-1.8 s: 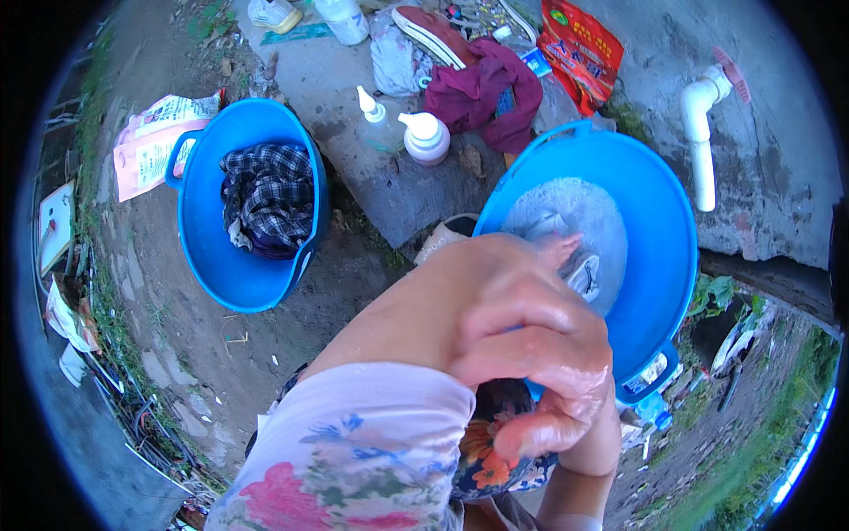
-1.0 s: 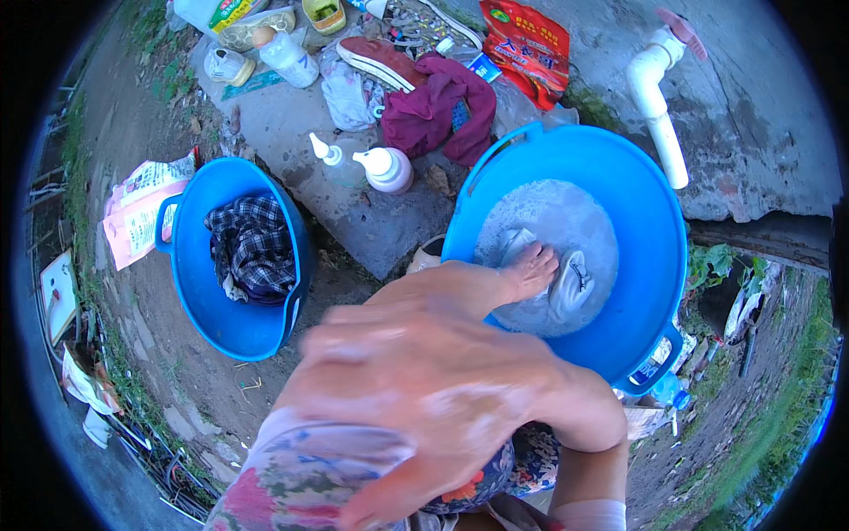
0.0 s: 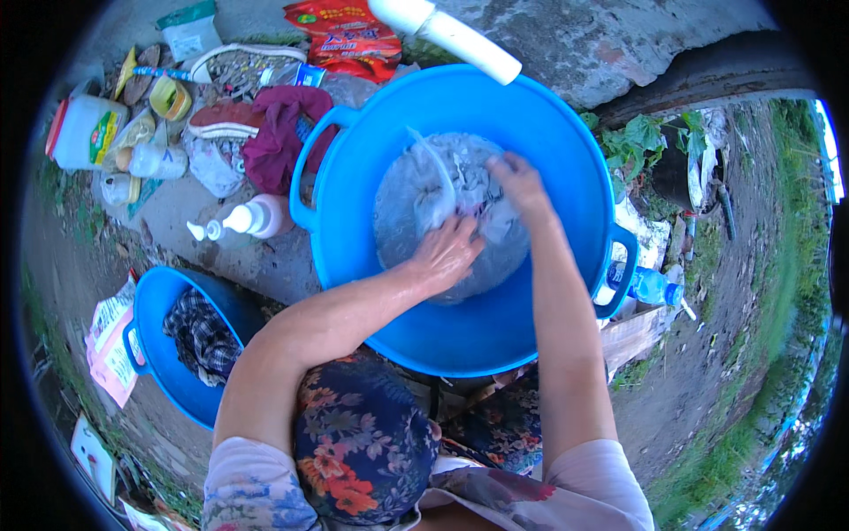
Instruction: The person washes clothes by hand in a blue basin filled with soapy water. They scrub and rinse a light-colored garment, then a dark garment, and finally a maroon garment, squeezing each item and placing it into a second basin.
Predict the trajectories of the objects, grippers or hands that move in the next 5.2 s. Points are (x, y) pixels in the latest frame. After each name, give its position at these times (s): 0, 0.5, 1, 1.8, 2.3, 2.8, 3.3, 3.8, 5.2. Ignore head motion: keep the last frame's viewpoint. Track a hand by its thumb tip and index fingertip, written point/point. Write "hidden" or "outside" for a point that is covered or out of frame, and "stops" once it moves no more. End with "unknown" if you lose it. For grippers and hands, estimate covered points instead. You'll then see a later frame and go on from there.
light gray garment: (462, 196) (440, 225) (424, 226) (456, 222) (452, 205) (462, 221) (430, 212) (435, 209) (430, 229)
left hand: (461, 258)/(473, 226) (435, 254)/(440, 227) (414, 231)/(431, 214) (445, 264)/(434, 194) (443, 245)/(431, 219) (449, 263)/(456, 204) (422, 244)/(429, 209) (423, 236)/(429, 205) (426, 258)/(426, 208)
right hand: (484, 167)/(506, 159) (429, 191)/(437, 188) (415, 214)/(426, 205) (478, 195)/(490, 182) (464, 163)/(470, 161) (477, 189)/(489, 176) (427, 205)/(432, 200) (428, 198)/(441, 193) (433, 193)/(438, 185)

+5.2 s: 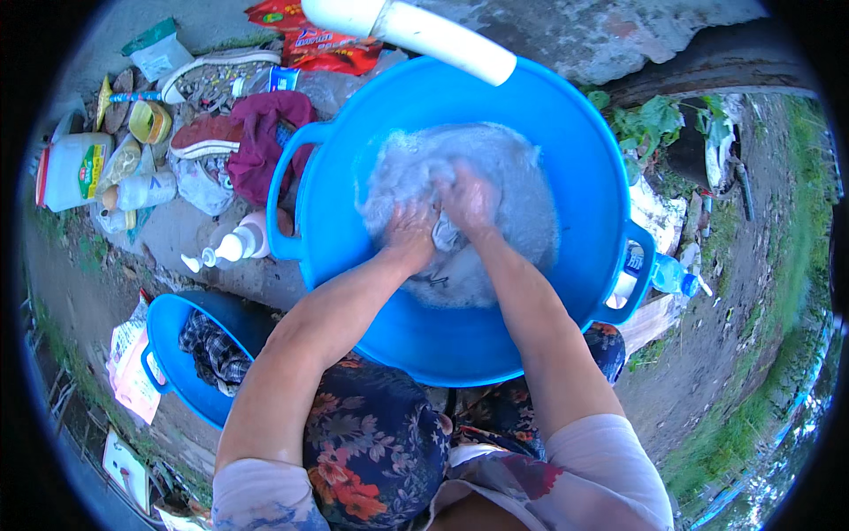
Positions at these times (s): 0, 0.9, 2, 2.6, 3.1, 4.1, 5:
light gray garment: (444, 223) (472, 222) (501, 201) (468, 209) (476, 212) (423, 217) (446, 215)
left hand: (441, 253)/(439, 200) (451, 249)/(444, 198) (479, 157)/(497, 156) (470, 247)/(443, 186) (456, 245)/(448, 195) (443, 259)/(438, 206) (442, 241)/(437, 198)
right hand: (446, 185)/(451, 175) (490, 231)/(480, 212) (470, 258)/(463, 240) (486, 193)/(501, 184) (474, 162)/(480, 159) (420, 206)/(431, 193) (441, 213)/(455, 203)

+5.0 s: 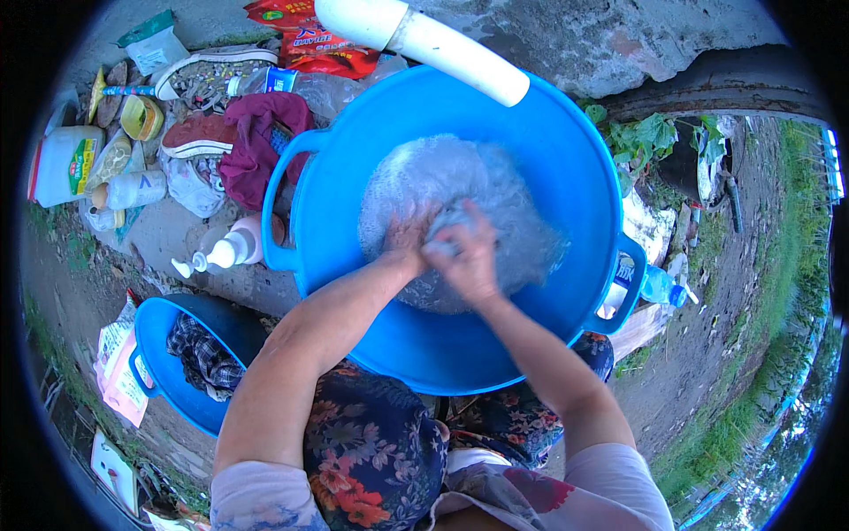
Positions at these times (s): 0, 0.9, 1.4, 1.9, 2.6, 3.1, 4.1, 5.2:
light gray garment: (448, 223) (463, 200) (467, 205) (456, 200) (470, 170) (441, 210) (484, 225) (519, 238)
left hand: (442, 248)/(439, 205) (450, 236)/(451, 202) (458, 258)/(447, 201) (440, 235)/(436, 195) (456, 242)/(465, 204) (440, 249)/(432, 215) (469, 236)/(440, 191) (541, 297)/(544, 289)
right hand: (445, 221)/(459, 212) (480, 186)/(487, 179) (478, 190)/(493, 169) (455, 183)/(472, 172) (499, 164)/(505, 145) (428, 218)/(450, 204) (508, 203)/(535, 188) (556, 212)/(512, 207)

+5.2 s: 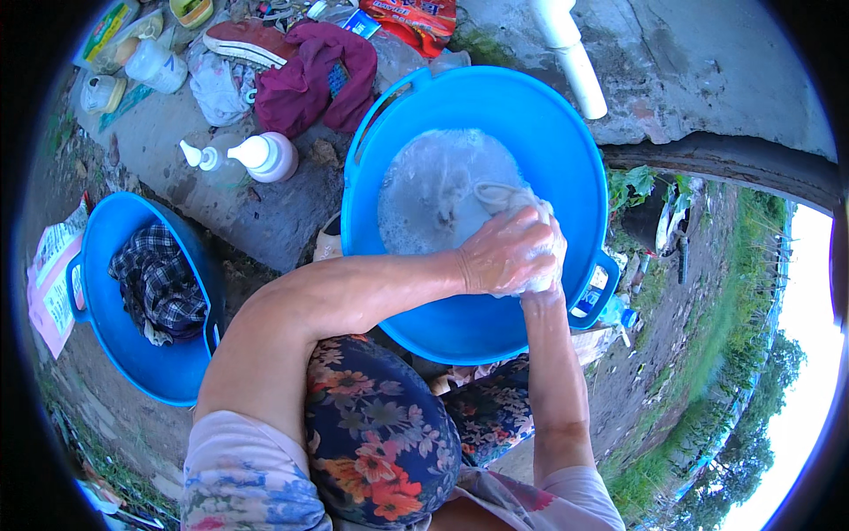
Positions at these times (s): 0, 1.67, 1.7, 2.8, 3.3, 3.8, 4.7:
light gray garment: (523, 223) (504, 230) (502, 219) (529, 236) (461, 212) (530, 237) (518, 221)
left hand: (538, 273)/(544, 265) (533, 198)/(525, 193) (514, 185)/(506, 176) (541, 250)/(536, 234) (471, 177)/(445, 186) (521, 290)/(531, 267) (476, 201)/(480, 171)
right hand: (553, 210)/(513, 201) (510, 186)/(494, 180) (505, 184)/(493, 178) (514, 208)/(501, 198) (470, 208)/(484, 199) (579, 216)/(528, 188) (565, 236)/(573, 205)

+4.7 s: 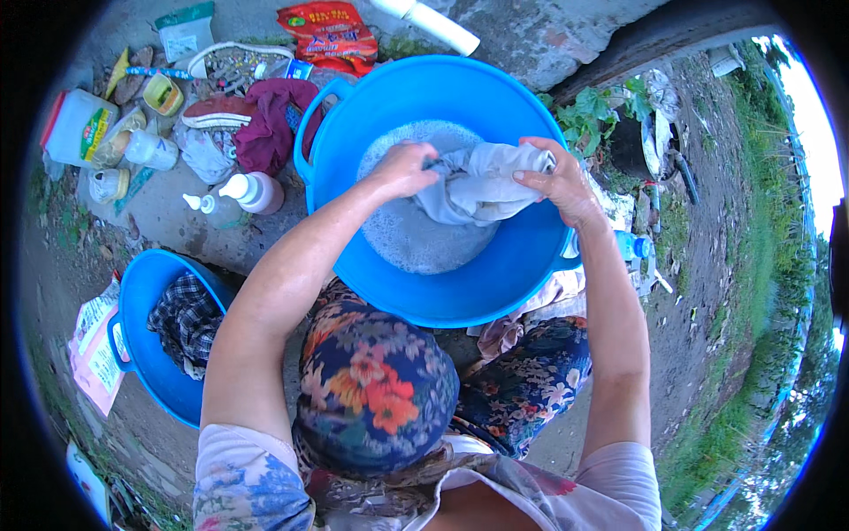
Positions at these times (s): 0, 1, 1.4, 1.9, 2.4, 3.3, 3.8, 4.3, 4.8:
light gray garment: (480, 182) (498, 187) (562, 163) (441, 195) (447, 188) (496, 164) (482, 179) (454, 168) (480, 133)
left hand: (439, 179)/(437, 153) (360, 52)/(376, 62) (489, 207)/(482, 130) (439, 161)/(429, 144) (443, 156)/(462, 132) (514, 162)/(502, 159) (494, 162)/(502, 179) (434, 193)/(434, 159) (427, 77)/(446, 130)
right hand: (522, 176)/(524, 148) (647, 144)/(635, 148) (653, 93)/(630, 79) (549, 183)/(544, 180) (504, 228)/(513, 195) (566, 112)/(526, 111) (572, 144)/(526, 94) (447, 144)/(463, 131) (476, 158)/(519, 143)

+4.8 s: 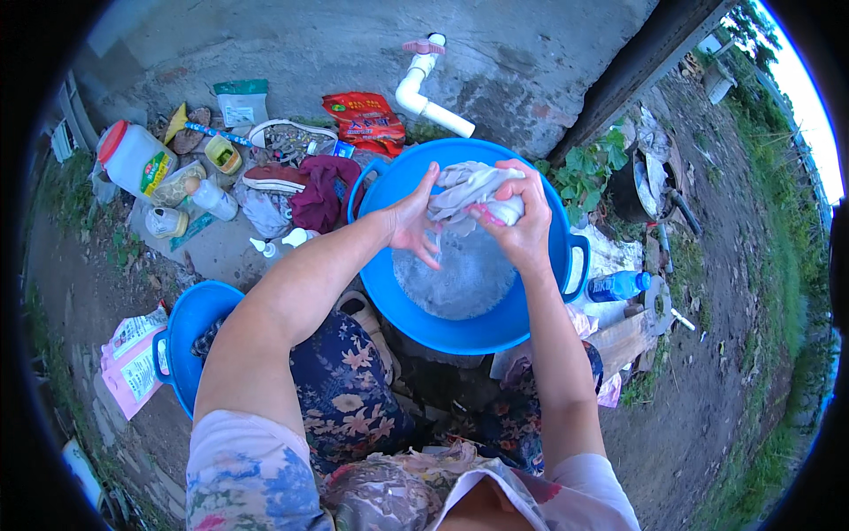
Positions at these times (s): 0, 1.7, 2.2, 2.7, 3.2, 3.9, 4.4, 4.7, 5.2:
light gray garment: (472, 194) (465, 205) (199, 350) stops
maroon garment: (324, 190) (324, 190) (324, 190) (324, 190) (324, 190) (324, 190) (341, 195) (313, 172) (444, 176)
left hand: (437, 157)/(458, 197) (461, 170)/(458, 157) (195, 296)/(187, 265) (263, 295)/(269, 297) (277, 314)/(280, 317) (300, 189)/(302, 181) (337, 180)/(338, 172) (308, 148)/(302, 143) (456, 134)/(458, 117)
right hand: (473, 213)/(501, 198) (508, 213)/(489, 213) (479, 312)/(482, 298) (482, 307)/(487, 301) (569, 302)/(570, 294) (560, 309)/(564, 301) (558, 317)/(560, 312) (551, 313)/(561, 305) (528, 276)/(531, 260)

